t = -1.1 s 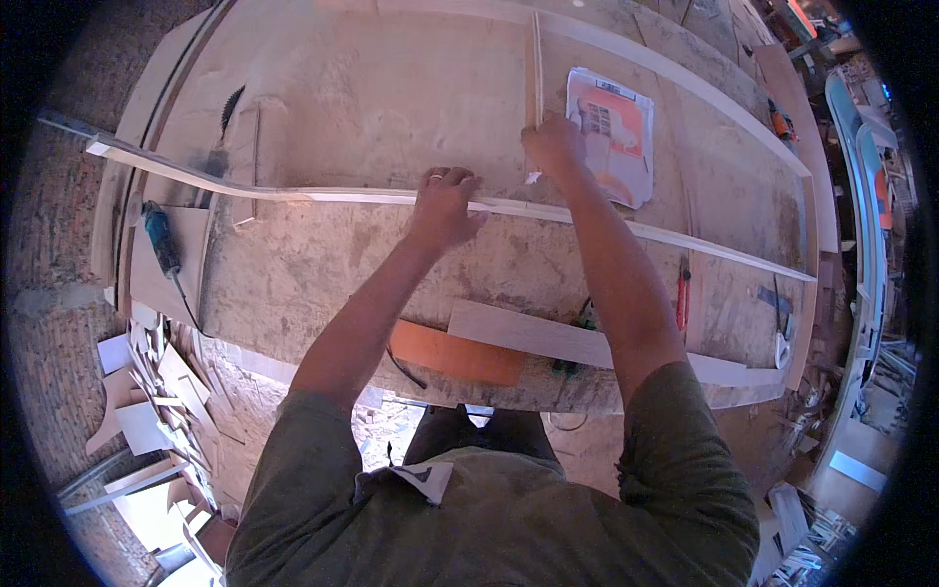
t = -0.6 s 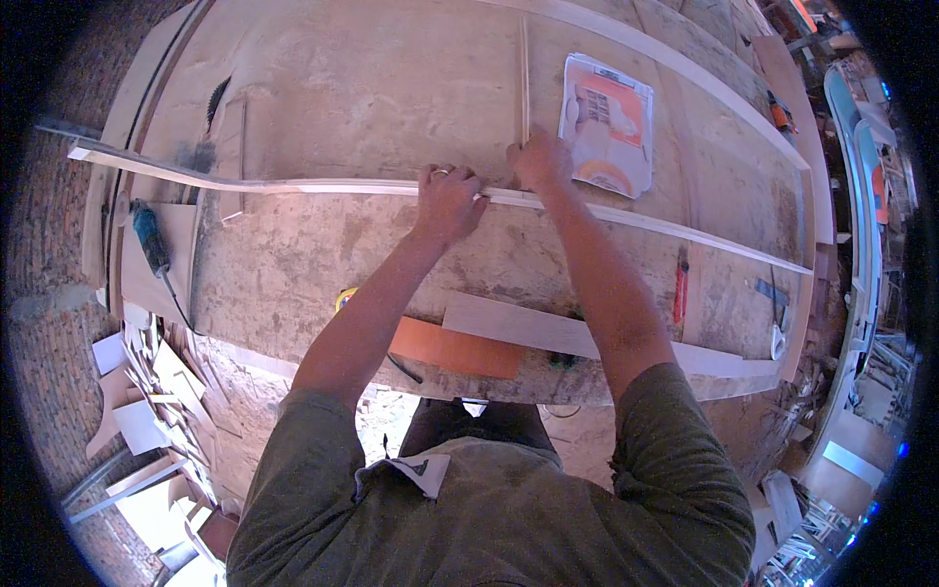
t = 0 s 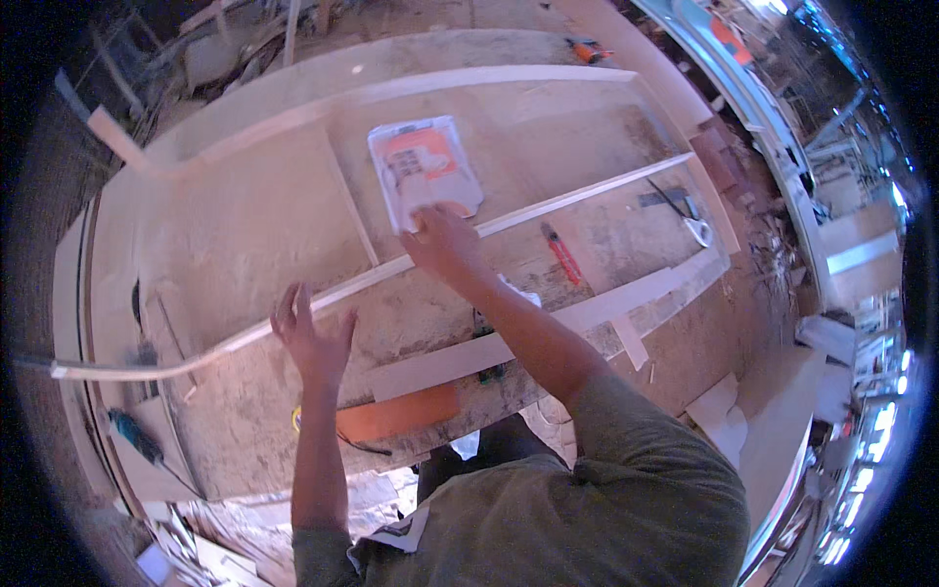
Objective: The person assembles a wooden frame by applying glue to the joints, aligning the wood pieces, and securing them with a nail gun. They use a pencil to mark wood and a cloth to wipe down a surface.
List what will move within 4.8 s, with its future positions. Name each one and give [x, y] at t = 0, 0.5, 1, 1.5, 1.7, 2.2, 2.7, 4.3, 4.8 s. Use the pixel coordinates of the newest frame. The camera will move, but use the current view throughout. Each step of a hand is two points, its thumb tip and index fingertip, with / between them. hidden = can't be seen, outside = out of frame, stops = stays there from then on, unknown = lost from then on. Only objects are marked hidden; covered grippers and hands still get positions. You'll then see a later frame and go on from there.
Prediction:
left hand: [346, 314]/[308, 287] [488, 407]/[483, 397] [609, 423]/[605, 406] [640, 364]/[628, 358] [657, 332]/[645, 333] [710, 286]/[698, 286] [696, 266]/[685, 270] [681, 200]/[680, 204] [717, 176]/[718, 176]
right hand: [406, 236]/[421, 218] [614, 396]/[615, 392] [703, 456]/[704, 450] [716, 442]/[714, 440] [696, 452]/[693, 454] [727, 391]/[725, 394] [772, 280]/[771, 281] [621, 56]/[617, 55] [589, 53]/[580, 47]

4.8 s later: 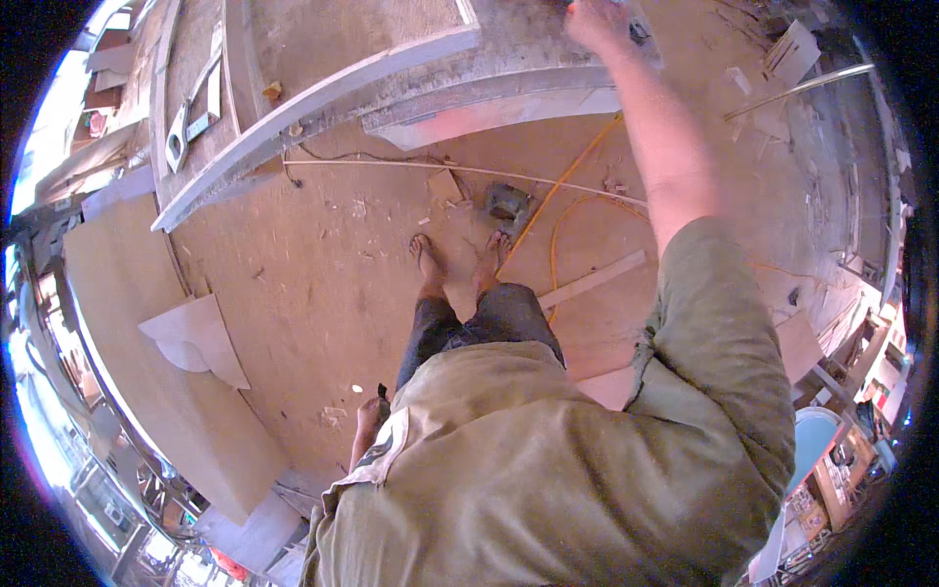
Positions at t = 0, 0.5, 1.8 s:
orange and black cordless drill: [575, 9] [639, 219] [254, 240]
left hand: [378, 393]/[383, 400] [351, 337]/[352, 336] [208, 378]/[213, 373]
right hand: [585, 13]/outside [641, 237]/[663, 211] [272, 243]/[281, 225]

